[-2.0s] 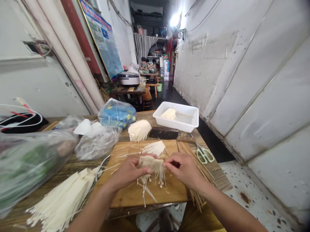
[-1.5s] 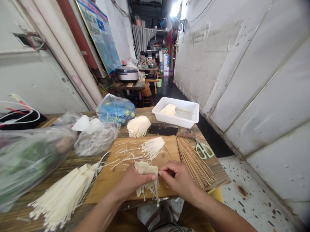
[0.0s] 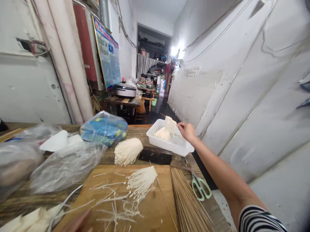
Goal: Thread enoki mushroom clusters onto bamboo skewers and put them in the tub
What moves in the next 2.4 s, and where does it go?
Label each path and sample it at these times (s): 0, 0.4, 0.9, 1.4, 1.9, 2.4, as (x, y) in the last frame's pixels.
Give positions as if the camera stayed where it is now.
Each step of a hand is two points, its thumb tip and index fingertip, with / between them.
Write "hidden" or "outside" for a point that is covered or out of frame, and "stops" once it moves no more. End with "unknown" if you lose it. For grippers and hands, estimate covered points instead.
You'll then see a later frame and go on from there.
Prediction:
bamboo skewer loaded with enoki: (170, 125) (159, 137) outside outside outside outside
right hand: (176, 124)/(176, 124) (168, 134)/(170, 137) (154, 211)/(155, 221) outside outside outside

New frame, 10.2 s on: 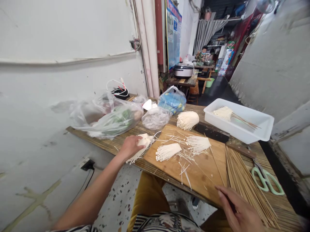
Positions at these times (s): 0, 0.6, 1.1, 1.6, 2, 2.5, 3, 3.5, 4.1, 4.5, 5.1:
small enoki mushroom cluster: hidden (143, 142) (142, 117) (177, 157) (182, 163) (183, 167) (184, 169) (187, 171) (188, 170) (186, 172) (185, 175)
thin bamboo skewer: (205, 176) (202, 175) (201, 177) (213, 170) (213, 170) (214, 173) (213, 174) (213, 175) (214, 173) stops
left hand: (145, 145)/(142, 139) (145, 147)/(145, 141) (142, 108)/(141, 109) (179, 148)/(181, 146) (186, 155)/(187, 152) (189, 159)/(188, 157) (191, 161)/(190, 160) (197, 165)/(195, 163) (196, 164)/(196, 165) (195, 165)/(194, 165) (197, 168)/(195, 169)
right hand: (220, 197)/(216, 189) (219, 198)/(215, 190) (217, 198)/(213, 189) (232, 185)/(217, 171) (234, 186)/(218, 171) (233, 188)/(216, 173) (234, 189)/(217, 176) (234, 190)/(217, 177) (235, 189)/(217, 175) (239, 191)/(221, 176) (242, 192)/(221, 179)

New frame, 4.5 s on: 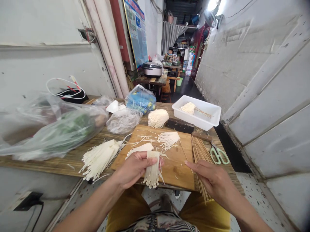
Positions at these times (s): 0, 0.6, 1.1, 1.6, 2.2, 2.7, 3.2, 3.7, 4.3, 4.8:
small enoki mushroom cluster: (152, 169) (152, 172) (152, 172) (153, 172) (154, 166) (162, 170) (174, 158) (182, 158) (184, 160) (188, 163)
thin bamboo skewer: (180, 162) (180, 163) (177, 161) (175, 160) (176, 158) (173, 159) (183, 157) (193, 157) (194, 160) (200, 162)
left hand: (159, 160)/(161, 160) (161, 162)/(162, 164) (162, 163)/(163, 163) (162, 163)/(164, 162) (157, 156)/(164, 158) (165, 161)/(170, 164) (145, 159)/(148, 149) (91, 158)/(92, 155) (95, 146)/(98, 146) (144, 135)/(145, 132)
right hand: (197, 171)/(183, 163) (199, 171)/(184, 166) (194, 167)/(181, 166) (190, 165)/(178, 163) (191, 163)/(178, 161) (181, 164)/(171, 161) (185, 166)/(182, 159) (194, 167)/(193, 159) (195, 170)/(193, 161) (202, 172)/(198, 163)

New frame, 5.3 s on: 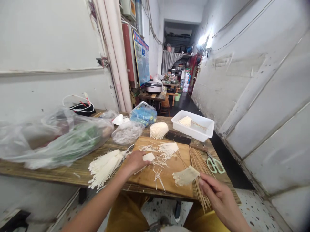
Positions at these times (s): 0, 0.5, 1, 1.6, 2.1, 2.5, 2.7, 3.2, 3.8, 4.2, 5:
wide enoki mushroom cluster: (145, 159) (146, 161) (138, 158) (142, 163) (144, 164) (145, 165) (146, 165) (147, 164) (148, 163) (149, 163) (150, 166)
small enoki mushroom cluster: (186, 176) (180, 177) (170, 171) (169, 169) (170, 171) (172, 172) (172, 172) (174, 172) (175, 172) (175, 170) (176, 169)
thin bamboo skewer: (196, 171) (188, 172) (173, 166) (169, 162) (171, 164) (172, 165) (172, 165) (173, 165) (175, 164) (175, 161) (176, 162)
left hand: (150, 162)/(147, 156) (152, 163)/(151, 158) (144, 155)/(145, 157) (143, 157)/(145, 156) (146, 159)/(148, 158) (147, 160)/(148, 158) (148, 160)/(150, 159) (150, 159)/(152, 160) (154, 160)/(155, 159) (155, 158)/(156, 159) (158, 160)/(159, 160)
right hand: (200, 181)/(194, 174) (192, 181)/(186, 175) (181, 172)/(173, 169) (180, 169)/(170, 166) (182, 171)/(173, 170) (183, 172)/(174, 172) (184, 171)/(174, 171) (186, 172)/(176, 171) (186, 171)/(176, 170) (187, 167)/(177, 166) (187, 166)/(177, 165)

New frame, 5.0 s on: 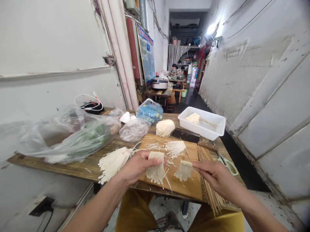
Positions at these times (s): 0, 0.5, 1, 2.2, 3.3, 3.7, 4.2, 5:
wide enoki mushroom cluster: (155, 167) (157, 166) (157, 167) (157, 170) (158, 174) (157, 174) (160, 164) (159, 164)
small enoki mushroom cluster: (184, 170) (182, 169) (183, 169) (180, 168) (180, 167) (180, 165) stops
left hand: (164, 161)/(165, 160) (163, 159)/(166, 154) (162, 157)/(166, 157) (162, 160)/(167, 159) (163, 161)/(169, 163) (164, 161)/(169, 164) (166, 161)/(168, 151) (156, 160)/(157, 154)
right hand: (196, 167)/(185, 166) (194, 166)/(183, 164) (195, 166)/(185, 163) (192, 163)/(186, 167) (192, 163)/(185, 166) (189, 163)/(185, 168) (190, 161)/(182, 159) (188, 162)/(181, 165)

